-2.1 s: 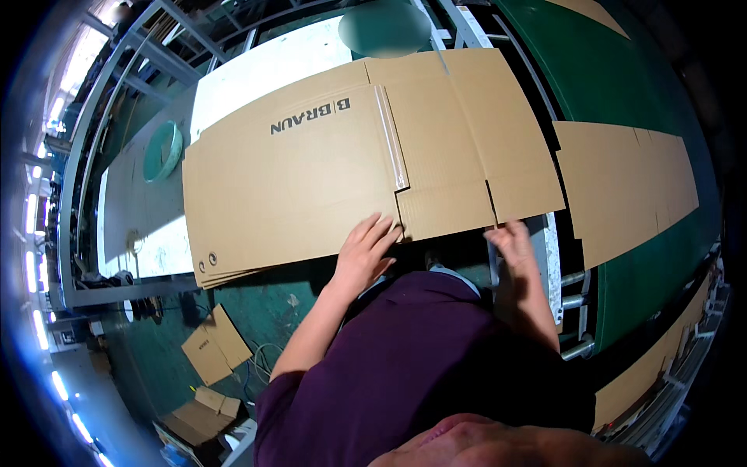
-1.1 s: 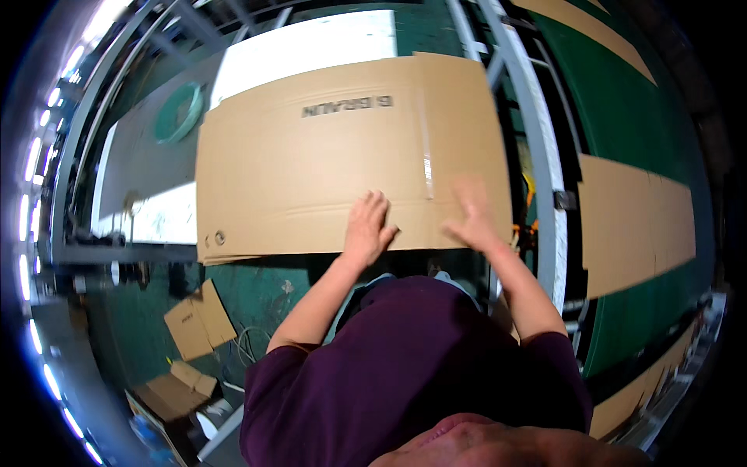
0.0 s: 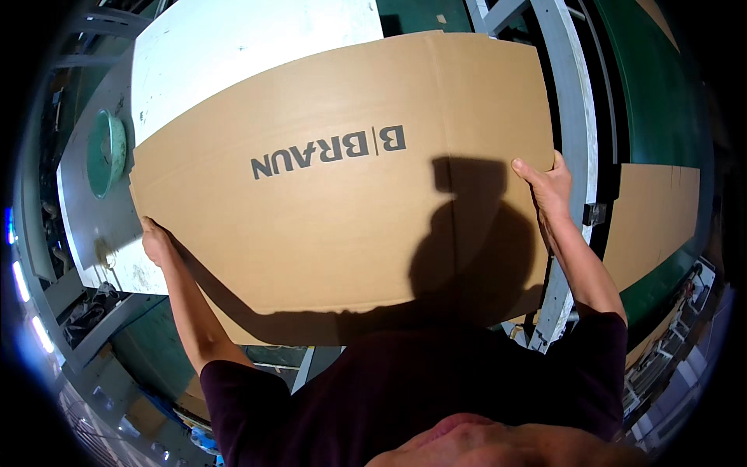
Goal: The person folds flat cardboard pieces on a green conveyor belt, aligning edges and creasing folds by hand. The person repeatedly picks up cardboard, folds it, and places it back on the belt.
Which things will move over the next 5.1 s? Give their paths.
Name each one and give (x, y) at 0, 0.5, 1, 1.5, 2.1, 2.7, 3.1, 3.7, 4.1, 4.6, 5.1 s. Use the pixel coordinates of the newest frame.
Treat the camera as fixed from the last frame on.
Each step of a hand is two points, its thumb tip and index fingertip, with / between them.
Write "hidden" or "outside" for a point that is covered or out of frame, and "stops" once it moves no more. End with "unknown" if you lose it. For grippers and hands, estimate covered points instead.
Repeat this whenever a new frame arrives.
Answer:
brown B|BRAUN cardboard blank: (350, 193) (343, 177) (344, 194) (344, 185) (344, 185) (344, 185) (344, 185) (344, 185) (344, 185) (344, 185) hidden
brown B|BRAUN cardboard blank: (656, 218) (656, 218) (656, 218) (656, 218) (656, 218) (656, 218) (661, 216) (637, 206) (647, 215) (453, 261) (422, 250)
left hand: (144, 214)/(155, 231) (181, 209)/(176, 212) (450, 309)/(454, 298) (439, 304)/(437, 306) (440, 302)/(449, 294) (429, 300)/(439, 287) (428, 299)/(438, 285) (421, 297)/(432, 283) (422, 299)/(435, 286) (438, 285)/(431, 262) (408, 328)/(415, 324)
right hand: (515, 161)/(529, 148) (499, 148)/(523, 132) (496, 158)/(535, 137) (449, 302)/(441, 293) (449, 300)/(444, 289) (587, 284)/(600, 276) (622, 263)/(628, 254) (607, 264)/(608, 264) (622, 251)/(625, 241) (487, 325)/(477, 304) (418, 337)/(404, 335)

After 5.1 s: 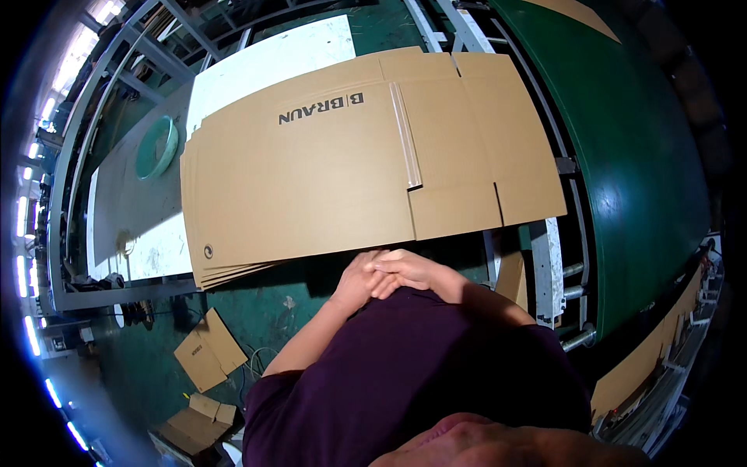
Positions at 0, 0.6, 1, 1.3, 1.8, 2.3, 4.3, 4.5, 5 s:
brown B|BRAUN cardboard blank: (368, 163) (374, 164) (340, 164) (333, 168) (329, 171) (333, 171) (417, 151) stops
left hand: (378, 277)/(384, 270) (406, 242)/(407, 236) (405, 246)/(407, 241) (409, 245)/(406, 242) (376, 219)/(365, 191) (184, 173)/(187, 183) (406, 216)/(408, 207) (394, 212)/(396, 199) (381, 198)/(383, 185)
right hand: (379, 259)/(369, 268) (546, 168)/(551, 149) (407, 191)/(411, 174) (408, 193)/(408, 177) (444, 143)/(472, 130) (451, 132)/(451, 119) (469, 201)/(476, 188) (557, 243)/(559, 241) (611, 326)/(611, 322)

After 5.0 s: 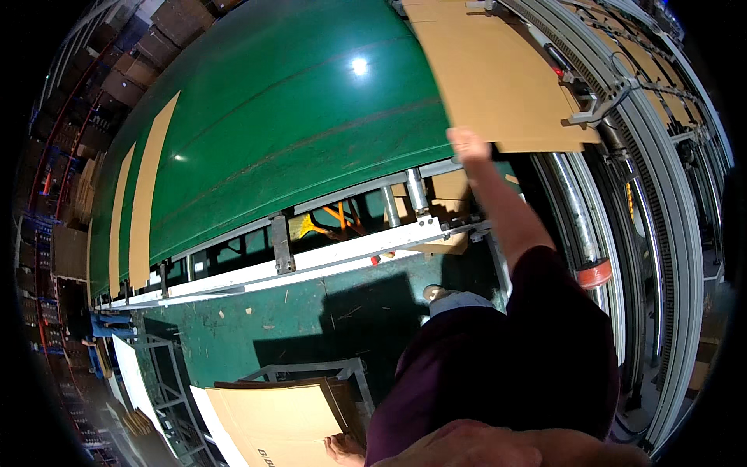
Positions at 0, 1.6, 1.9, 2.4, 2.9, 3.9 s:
brown B|BRAUN cardboard blank: (496, 76) (334, 217) (298, 392) (276, 185) (206, 316) (294, 437)
left hand: (339, 435)/(328, 433) (346, 432)/(332, 430) (336, 436)/(331, 430) (352, 437)/(337, 435) (357, 434)/(340, 432) (397, 440)/(386, 436)
right hand: (456, 128)/(451, 128) (399, 190)/(395, 189) (343, 296)/(338, 298) (332, 213)/(350, 199) (254, 342)/(250, 336) (359, 425)/(369, 428)

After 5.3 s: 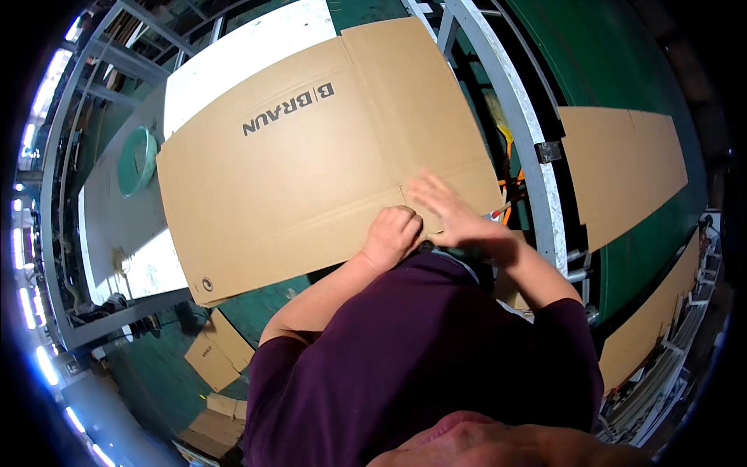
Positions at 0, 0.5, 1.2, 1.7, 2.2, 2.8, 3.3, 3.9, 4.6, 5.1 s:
brown B|BRAUN cardboard blank: (327, 169) (318, 145) (317, 143) (345, 143) (345, 143) (345, 143) (345, 143) hidden hidden hidden
brown B|BRAUN cardboard blank: (654, 321) (654, 321) (654, 321) (654, 321) (665, 123) (560, 79) (572, 41) (382, 141) (355, 148) (342, 155)
left hand: (422, 236)/(419, 223) (433, 238)/(431, 232) (424, 236)/(424, 231) (404, 238)/(407, 232) (391, 238)/(393, 228) (405, 238)/(405, 231) (404, 238)/(404, 230) (399, 249)/(400, 238) (417, 242)/(421, 225) (412, 242)/(411, 226)
right hand: (426, 221)/(415, 189) (461, 65)/(451, 79) (461, 91)/(466, 87) (591, 264)/(602, 255) (647, 179)/(652, 169) (573, 152)/(571, 155) (568, 90)/(562, 81) (384, 243)/(375, 230) (511, 138)/(516, 125) (508, 136)/(498, 107)

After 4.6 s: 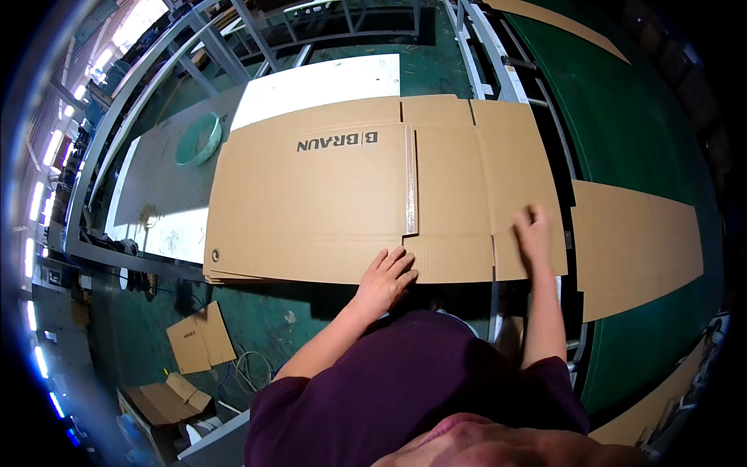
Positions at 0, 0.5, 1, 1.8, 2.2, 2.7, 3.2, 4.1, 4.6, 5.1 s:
brown B|BRAUN cardboard blank: (379, 193) (365, 195) (355, 195) (359, 199) (356, 198) (356, 198) (359, 202) (356, 197) (373, 188) (373, 188)
left hand: (406, 285)/(414, 270) (404, 285)/(406, 270) (407, 287)/(409, 260) (337, 190)/(315, 171) unknown
right hand: (518, 216)/(526, 206) (503, 205)/(501, 180) (411, 240)/(416, 216) (395, 265)/(403, 263) (386, 176)/(400, 173) (389, 182)/(392, 175) (457, 170)/(483, 152) (477, 142)/(480, 156) (531, 222)/(536, 218) (545, 421)/(556, 423)

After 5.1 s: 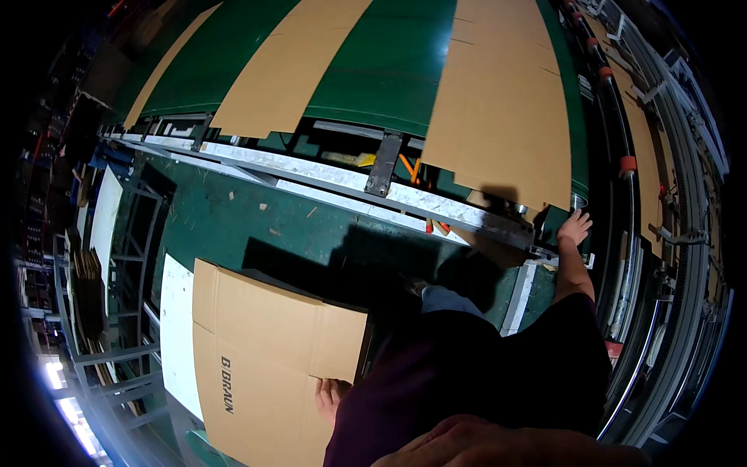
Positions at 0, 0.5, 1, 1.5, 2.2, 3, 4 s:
brown B|BRAUN cardboard blank: (502, 105) (436, 75) (378, 107) (250, 163) (276, 412) (281, 391) (280, 373)
left hand: (346, 386)/(330, 379) (350, 381)/(331, 374) (352, 381)/(335, 374) (358, 382)/(336, 374) (376, 371)/(376, 367) (367, 368)/(358, 366) (293, 388)/(271, 394)
right hand: (573, 221)/(580, 209) (498, 148)/(495, 142) (471, 75)/(485, 69) (318, 168)/(311, 158) (357, 382)/(356, 386) (366, 212)/(356, 191) (364, 369)/(348, 378)

